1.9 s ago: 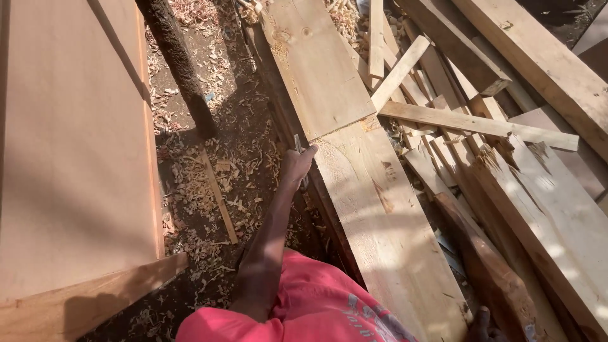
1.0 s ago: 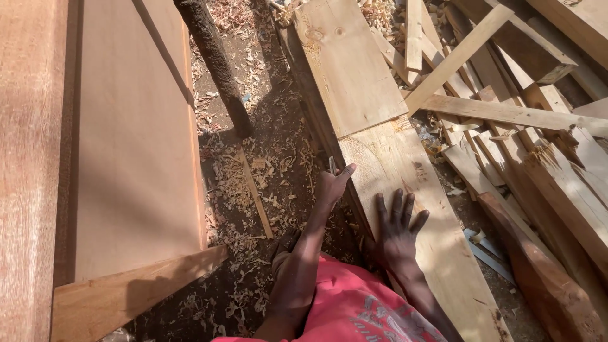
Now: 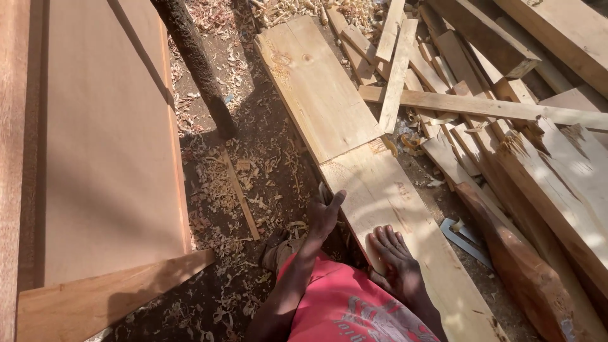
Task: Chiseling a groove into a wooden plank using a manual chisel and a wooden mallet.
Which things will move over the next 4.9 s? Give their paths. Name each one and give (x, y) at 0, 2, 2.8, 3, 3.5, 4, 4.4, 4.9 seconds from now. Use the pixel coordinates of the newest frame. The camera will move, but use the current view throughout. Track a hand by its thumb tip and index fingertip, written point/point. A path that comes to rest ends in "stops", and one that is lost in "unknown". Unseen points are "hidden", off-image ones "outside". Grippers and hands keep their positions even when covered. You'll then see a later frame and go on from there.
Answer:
slotted metal chisel blade: (324, 194) (286, 188) outside (213, 122) (402, 87) (411, 127) (391, 138) (393, 139)
wooden club mallet: (518, 266) hidden hidden (457, 248) (453, 241) (381, 223) (362, 236) (357, 210)
left hand: (344, 190)/(329, 209) (283, 172)/(298, 177) outside (195, 100)/(200, 81) (423, 77)/(420, 102) (420, 140)/(419, 140) (411, 147)/(400, 157) (395, 147)/(388, 149)
right hand: (367, 268)/(372, 236) (294, 202)/(277, 209) unknown

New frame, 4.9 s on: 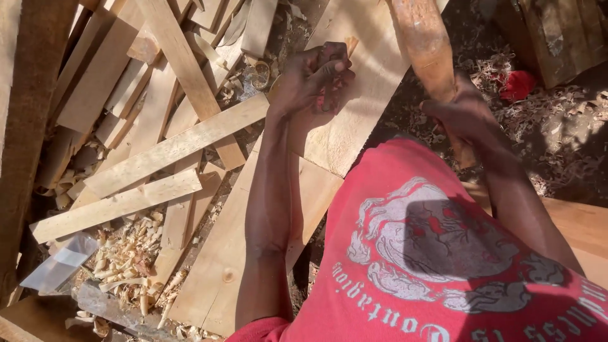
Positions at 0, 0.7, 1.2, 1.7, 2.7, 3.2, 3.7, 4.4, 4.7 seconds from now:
slotted metal chisel blade: (331, 76) (356, 46) (354, 46) (351, 51) (351, 56) (304, 74) (359, 64) (346, 61) (349, 66)
wooden club mallet: (432, 62) (547, 72) (458, 52) (446, 39) (505, 4) (430, 41) (478, 62) (508, 60) (559, 67)
left hand: (346, 66)/(346, 74) (372, 41)/(365, 45) (368, 41)/(360, 46) (364, 47)/(345, 55) (357, 52)/(347, 62) (318, 72)/(323, 82) (362, 55)/(362, 63) (349, 64)/(347, 71) (350, 63)/(353, 65)
right hand: (424, 110)/(451, 79) (518, 104)/(516, 83) (463, 115)/(481, 50) (455, 106)/(478, 11) (497, 59)/outside (443, 110)/(450, 36) (464, 120)/(498, 46) (493, 118)/(516, 54) (528, 105)/(524, 90)

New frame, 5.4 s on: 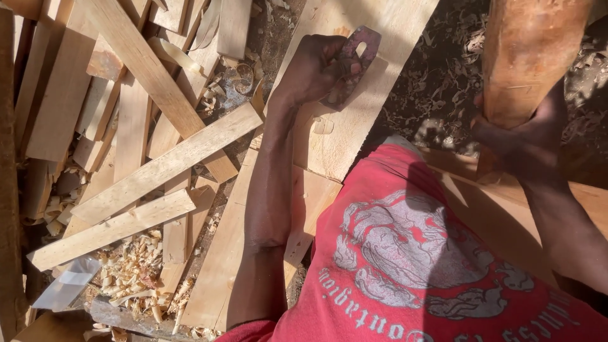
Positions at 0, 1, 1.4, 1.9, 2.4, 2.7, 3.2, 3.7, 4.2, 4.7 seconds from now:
slotted metal chisel blade: (352, 66) (342, 75) (341, 88) (348, 90) (352, 86) (350, 91) (357, 83) (355, 78) (351, 83) (295, 106)
wooden club mallet: (524, 57) (510, 48) (406, 80) (501, 109) (580, 133) (543, 77) (443, 85) (509, 60) (533, 65) (534, 55)
left hand: (358, 66)/(346, 73) (347, 76)/(320, 80) (352, 81)/(329, 91) (354, 83)/(350, 94) (358, 80)/(328, 87) (356, 87)/(347, 100) (365, 79)/(344, 87) (361, 75)/(340, 85) (358, 82)/(341, 92) (287, 94)/(294, 96)
right hand: (474, 114)/(506, 80) (492, 103)/(507, 28) (433, 153)/(444, 64) unknown

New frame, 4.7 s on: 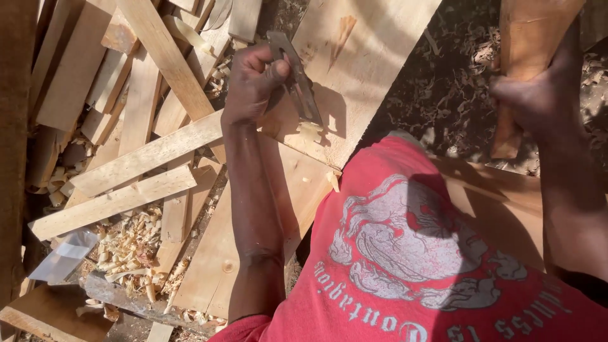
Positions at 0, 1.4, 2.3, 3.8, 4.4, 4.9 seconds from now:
slotted metal chisel blade: (295, 81) (335, 86) (334, 92) (329, 98) (333, 120) (326, 103)
wooden club mallet: (530, 43) (552, 105) (474, 54) (403, 68) (399, 96) (502, 66)
left hand: (288, 65)/(295, 73) (347, 76)/(321, 90) (343, 85)/(323, 104) (334, 92)/(311, 109) (334, 128)/(331, 132) (334, 93)/(322, 108)
right hand: (495, 82)/(541, 5) (585, 75)/(573, 50) (467, 115)/(517, 9) (441, 141)/(432, 47) (438, 168)/(433, 74) (464, 133)/(468, 90)

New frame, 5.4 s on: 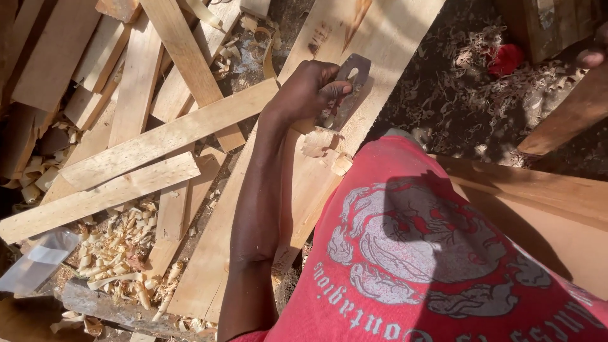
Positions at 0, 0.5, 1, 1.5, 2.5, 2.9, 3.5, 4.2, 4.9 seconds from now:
slotted metal chisel blade: (344, 91) (340, 104) (335, 102) (336, 114) (361, 115) (360, 111) (358, 114) (256, 172) (354, 152)
wooden club mallet: (572, 112) (552, 62) (486, 49) (401, 75) (544, 79) (541, 85) (536, 94) (475, 35) (419, 53)
left hand: (354, 90)/(332, 99) (349, 99)/(329, 111) (345, 100)/(326, 115) (345, 111)/(321, 122) (364, 106)/(348, 119) (364, 106)/(344, 118) (361, 110)/(339, 120) (260, 178)/(254, 166) (354, 147)/(355, 159)
right hand: (550, 75)/(563, 53) (528, 60)/(524, 40) (481, 96)/(495, 47) (456, 133)/(450, 70) (513, 111)/(526, 77) unknown

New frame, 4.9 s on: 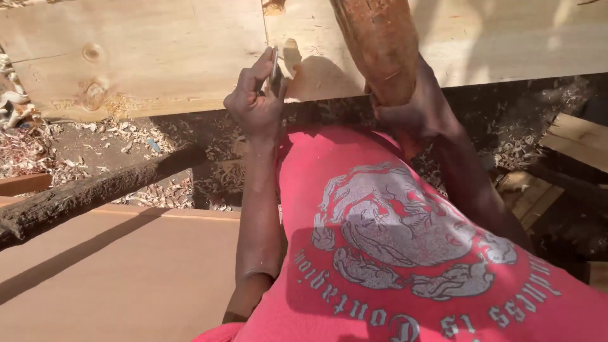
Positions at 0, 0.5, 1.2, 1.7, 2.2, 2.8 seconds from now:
slotted metal chisel blade: (275, 72) (220, 85) (285, 63) (299, 50) (295, 68) (289, 69)
wooden club mallet: (382, 52) (350, 70) (436, 49) (374, 63) (381, 70) (522, 128)
left hand: (278, 67)/(271, 80) (219, 85)/(225, 98) (279, 44)/(271, 78) (330, 70)/(316, 39) (327, 105)/(307, 65) (301, 87)/(285, 77)
right hand: (378, 112)/(373, 72) (417, 138)/(399, 70) (424, 124)/(418, 99) (395, 144)/(394, 99) (382, 150)/(387, 116) (409, 146)/(422, 121)

